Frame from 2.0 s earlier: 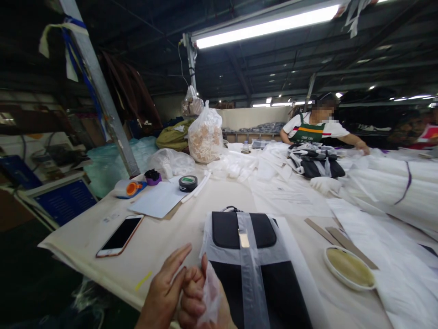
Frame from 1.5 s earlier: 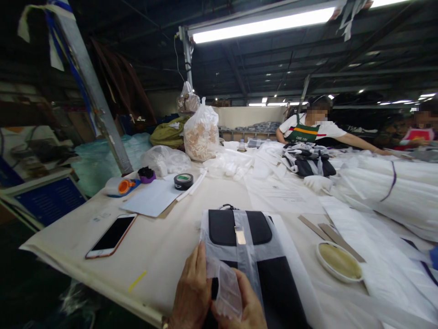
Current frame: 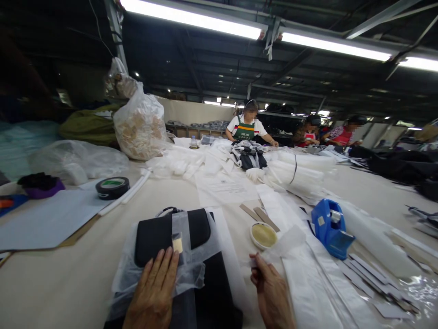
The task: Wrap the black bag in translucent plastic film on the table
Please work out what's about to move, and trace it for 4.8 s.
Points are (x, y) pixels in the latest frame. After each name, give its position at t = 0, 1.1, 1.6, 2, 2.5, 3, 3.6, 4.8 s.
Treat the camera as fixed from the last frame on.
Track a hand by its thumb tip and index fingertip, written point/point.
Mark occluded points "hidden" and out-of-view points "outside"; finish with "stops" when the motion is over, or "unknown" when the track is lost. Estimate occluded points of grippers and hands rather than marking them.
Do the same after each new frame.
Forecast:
black bag with gold clasp: (179, 271) (179, 271) (179, 253) (179, 253) (180, 237) (182, 223) (182, 223) (197, 238)
right hand: (256, 254)/(250, 258) (222, 232)/(222, 243) (218, 234)/(219, 243) (219, 234)/(217, 244) (219, 230)/(218, 222) unknown

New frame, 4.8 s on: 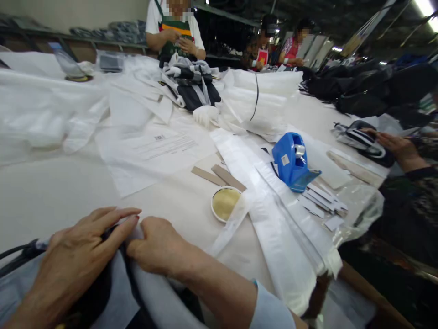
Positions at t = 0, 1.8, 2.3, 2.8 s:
black bag with gold clasp: (96, 297) (53, 313) (53, 311) (56, 311)

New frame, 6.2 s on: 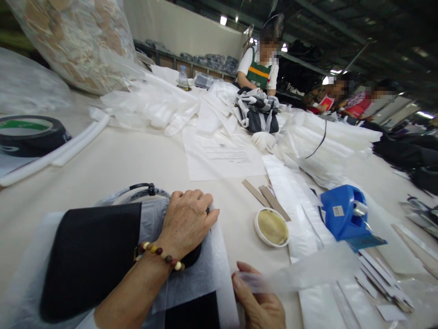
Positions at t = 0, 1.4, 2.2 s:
black bag with gold clasp: (133, 283) (137, 276) (153, 292)
right hand: (239, 274)/(239, 269) (261, 272)/(253, 268) unknown

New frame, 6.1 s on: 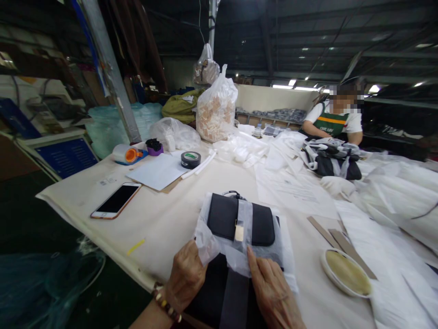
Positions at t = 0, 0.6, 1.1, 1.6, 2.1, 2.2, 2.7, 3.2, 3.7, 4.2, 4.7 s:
translucent plastic film strip: (214, 245) (205, 250) (223, 260) (237, 266) (245, 271) (245, 269) (245, 259) (245, 260) (247, 262) (249, 265) (249, 265)
right hand: (259, 276)/(249, 251) (246, 270)/(236, 247) (241, 269)/(231, 246) (237, 265)/(229, 246) (250, 285)/(255, 266) (253, 273)/(255, 279) (263, 267)/(262, 281) (264, 269)/(262, 281) (265, 269)/(263, 282) (274, 269)/(273, 286) (266, 267)/(269, 276)

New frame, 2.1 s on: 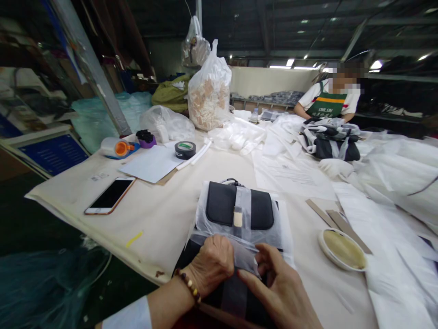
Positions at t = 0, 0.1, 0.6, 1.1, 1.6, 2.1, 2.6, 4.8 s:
translucent plastic film strip: (244, 256) (245, 254) (244, 245) (244, 246) (246, 247) (248, 250) (249, 250) hidden
left hand: (222, 250)/(226, 257) (222, 250)/(226, 257) (221, 247)/(226, 250) (223, 227)/(224, 235) (226, 237)/(227, 243) (219, 237)/(221, 243) (226, 231)/(228, 242) unknown
right hand: (249, 269)/(254, 251) (252, 258)/(255, 262) (262, 251)/(262, 264) (263, 252)/(261, 264) (264, 253)/(262, 264) (273, 253)/(272, 268) (265, 250)/(269, 258) outside

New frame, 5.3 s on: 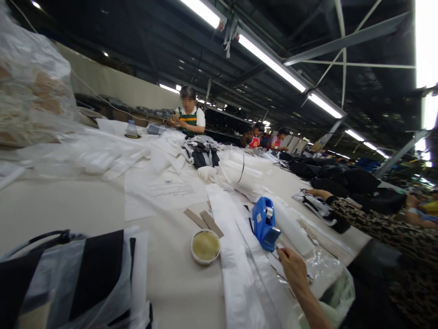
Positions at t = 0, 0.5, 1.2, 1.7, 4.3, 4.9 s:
piece of clear tape: (276, 245) outside outside outside hidden hidden
right hand: (276, 246)/(277, 255) outside (98, 325)/outside (105, 326)/outside unknown

